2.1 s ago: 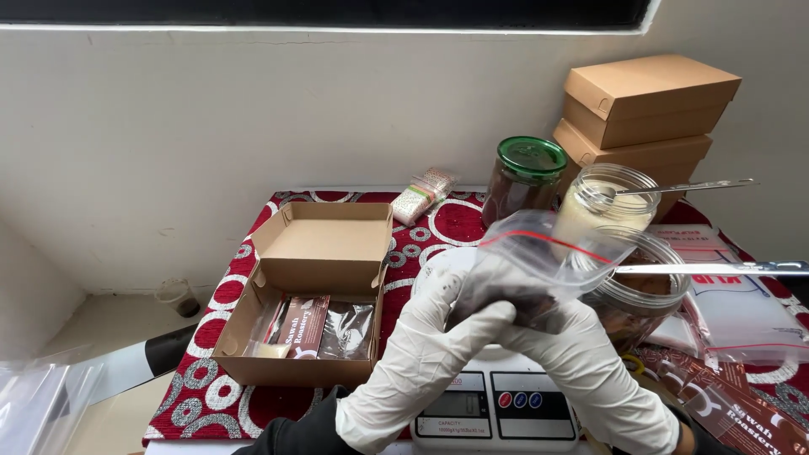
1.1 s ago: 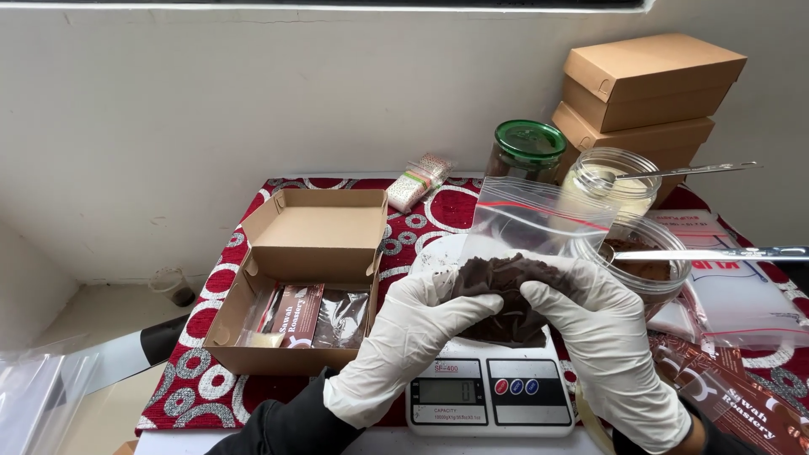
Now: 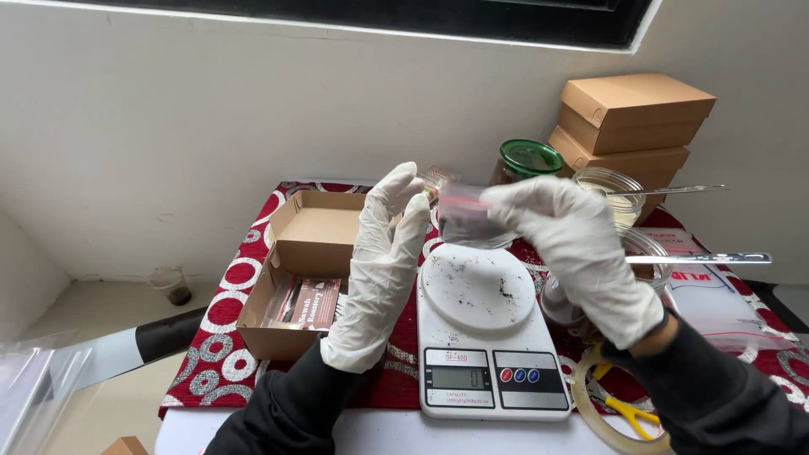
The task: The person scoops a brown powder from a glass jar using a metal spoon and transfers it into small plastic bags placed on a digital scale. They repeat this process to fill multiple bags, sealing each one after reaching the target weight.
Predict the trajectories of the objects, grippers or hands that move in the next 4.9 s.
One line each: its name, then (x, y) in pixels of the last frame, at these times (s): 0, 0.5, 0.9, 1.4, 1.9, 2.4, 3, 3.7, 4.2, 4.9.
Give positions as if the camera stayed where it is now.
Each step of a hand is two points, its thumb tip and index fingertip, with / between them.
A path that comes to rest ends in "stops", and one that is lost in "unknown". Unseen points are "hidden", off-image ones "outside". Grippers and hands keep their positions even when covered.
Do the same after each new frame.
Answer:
clear zip bag of brown powder: (475, 215) (481, 294) (480, 303) (480, 303) (480, 303) (480, 303) (497, 299) (505, 282) (540, 244) (546, 233)
left hand: (419, 206)/(409, 169) (451, 227)/(456, 199) (451, 231)/(456, 203) (448, 230)/(454, 201) (448, 231)/(454, 201) (448, 231)/(454, 202) (514, 308)/(515, 250) (507, 270)/(498, 277) (523, 219)/(513, 221) (520, 191)/(514, 207)
right hand: (493, 214)/(493, 200) (501, 342)/(500, 308) (490, 379)/(489, 318) (486, 382)/(484, 322) (487, 383)/(485, 323) (489, 382)/(486, 325) (499, 349)/(494, 331) (522, 317)/(500, 303) (691, 269)/(750, 221) (682, 248)/(656, 240)

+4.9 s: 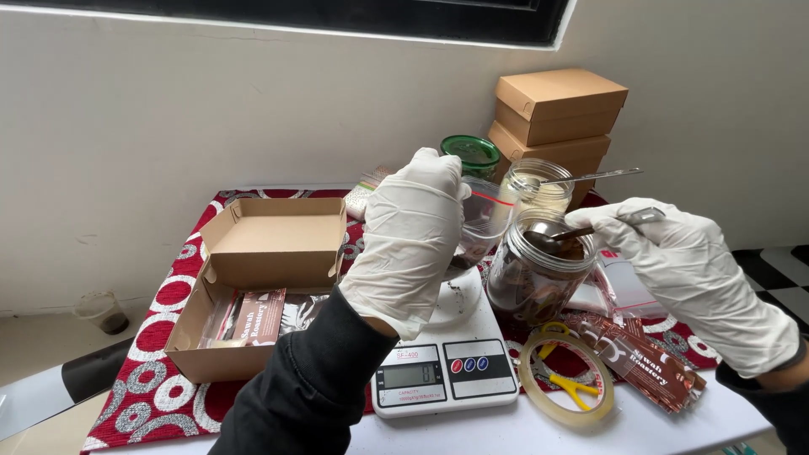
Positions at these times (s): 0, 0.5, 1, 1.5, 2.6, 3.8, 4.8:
clear zip bag of brown powder: (482, 222) (480, 224) (484, 240) (488, 240) (472, 220) (455, 262) (412, 261)
long metal measuring spoon: (592, 229) (598, 234) (659, 222) (620, 197) (638, 185) (606, 237) (606, 237)
left hand: (453, 183)/(448, 199) (453, 192)/(449, 198) (469, 250)/(481, 201) (482, 211)/(475, 210) (451, 182)/(441, 187) (458, 183)/(430, 197) (412, 146)/(381, 119)
right hand: (599, 226)/(578, 221) (615, 211)/(581, 222) (713, 193)/(670, 207) (681, 159)/(651, 174) (683, 150)/(640, 171) (482, 204)/(478, 205) (431, 275)/(428, 270)

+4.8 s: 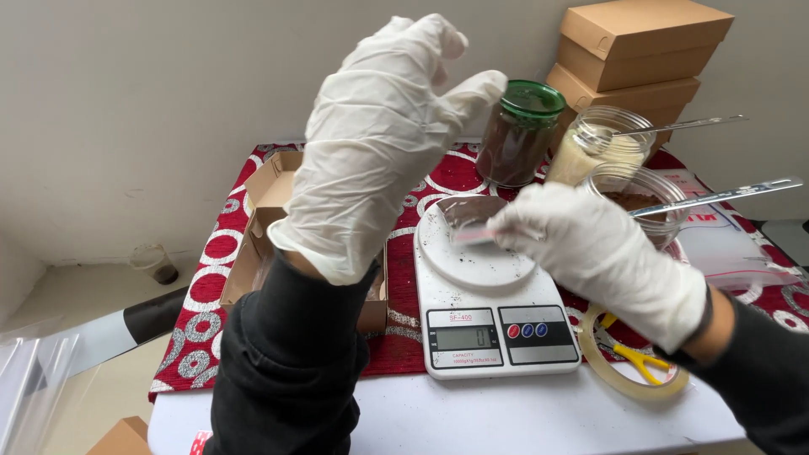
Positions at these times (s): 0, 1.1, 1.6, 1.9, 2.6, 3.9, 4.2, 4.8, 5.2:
clear zip bag of brown powder: (475, 222) (486, 248) (486, 248) (509, 242) (524, 242) (531, 263) (537, 265) (538, 269) (527, 270)
left hand: (497, 85)/(456, 54) (527, 110)/(479, 102) (533, 114)/(484, 105) (577, 165)/(533, 141) (548, 202)/(543, 202) (520, 224)/(525, 229) (525, 228)/(531, 233) (533, 234)/(533, 235) (514, 221)/(525, 234)
right hand: (496, 238)/(492, 233) (492, 307)/(491, 257) (487, 315)/(478, 262) (513, 260)/(480, 245) (551, 189)/(549, 204) (566, 215)/(562, 221) (583, 217)/(570, 234) (574, 229)/(556, 228) (553, 237)/(545, 231)

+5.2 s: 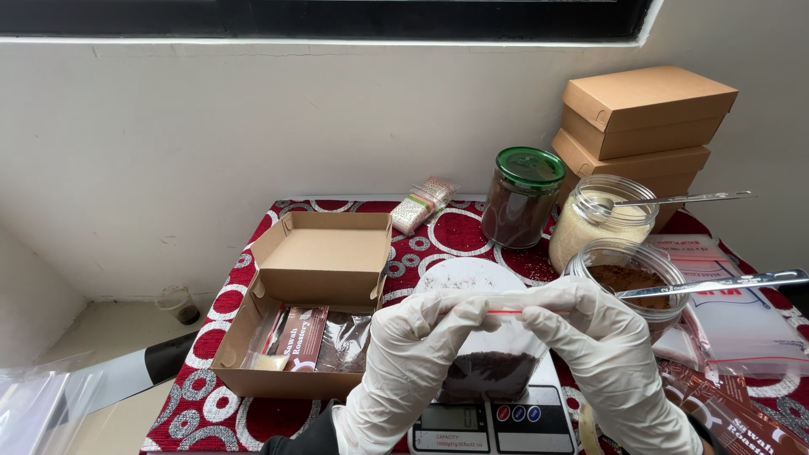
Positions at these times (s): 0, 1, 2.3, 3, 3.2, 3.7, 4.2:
clear zip bag of brown powder: (493, 350) (506, 350) (469, 294) (500, 320) (528, 283) (560, 280) (567, 299)
long metal measuring spoon: (702, 286) (702, 286) (702, 286) (702, 286) (690, 273) (670, 267) (723, 274)
left hand: (477, 301)/(492, 312) (513, 331)/(501, 280) (479, 306)/(469, 295) (469, 281)/(469, 300) (504, 243)/(492, 259) (543, 243)/(526, 246) (535, 268)/(531, 270)
right hand: (528, 313)/(521, 306) (535, 326)/(535, 325) (497, 293)/(489, 280) (751, 294)/(748, 274) (711, 257)/(671, 253) (678, 248)/(643, 261) (777, 249)/(724, 252)

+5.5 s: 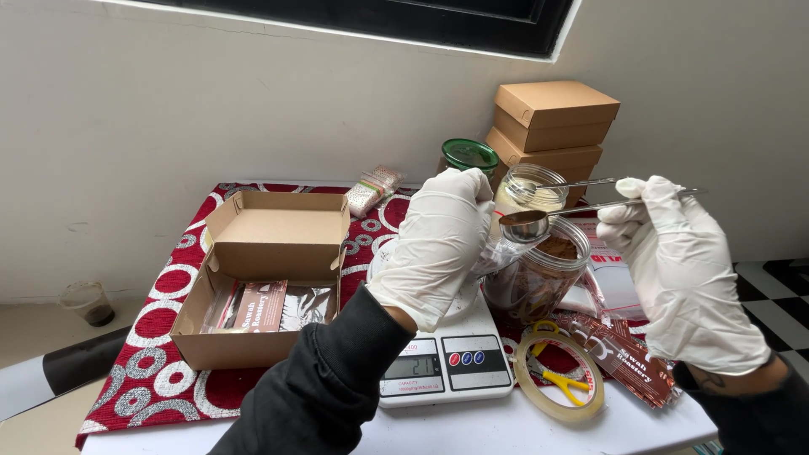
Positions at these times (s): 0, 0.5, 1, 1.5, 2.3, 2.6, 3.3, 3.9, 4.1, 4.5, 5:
clear zip bag of brown powder: (498, 249) (477, 224) (473, 225) (491, 234) (488, 243) (487, 244) (473, 237) (463, 217) (460, 204) (425, 262) (423, 255)
long metal measuring spoon: (597, 206) (489, 232) (641, 176) (575, 238) (644, 208) (615, 192) (494, 228) (629, 199) (611, 233) (593, 244) (583, 229)
left hand: (488, 206)/(488, 208) (460, 187)/(462, 183) (453, 188)/(458, 182) (476, 206)/(473, 201) (473, 209)/(473, 201) (472, 207)/(472, 197) (455, 192)/(457, 175) (436, 171)/(439, 158) (431, 174)/(431, 163) (411, 282)/(415, 275) (429, 299)/(420, 262)
right hand: (654, 185)/(642, 185) (510, 254)/(487, 232) (701, 150)/(669, 154) (592, 218)/(570, 227) (699, 191)/(681, 193) (679, 160)/(652, 168) (519, 256)/(485, 243) (681, 177)/(648, 186) (642, 218)/(624, 220) (617, 237)/(604, 229) unknown

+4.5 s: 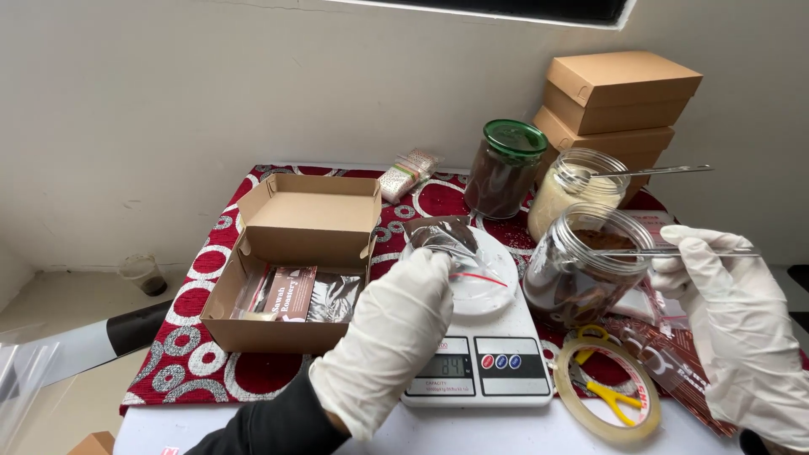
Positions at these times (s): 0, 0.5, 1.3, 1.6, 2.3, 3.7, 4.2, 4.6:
clear zip bag of brown powder: (458, 259) (456, 252) (454, 253) (450, 251) (453, 251) (492, 268) stops
long metal measuring spoon: (664, 253) (652, 235) (652, 235) (652, 235) (652, 235) (659, 257) (727, 255) (621, 291)
left hand: (441, 280)/(445, 273) (460, 301)/(452, 259) (466, 309)/(461, 276) (458, 304)/(460, 280) (459, 294)/(452, 278) (483, 248)/(484, 247) stops

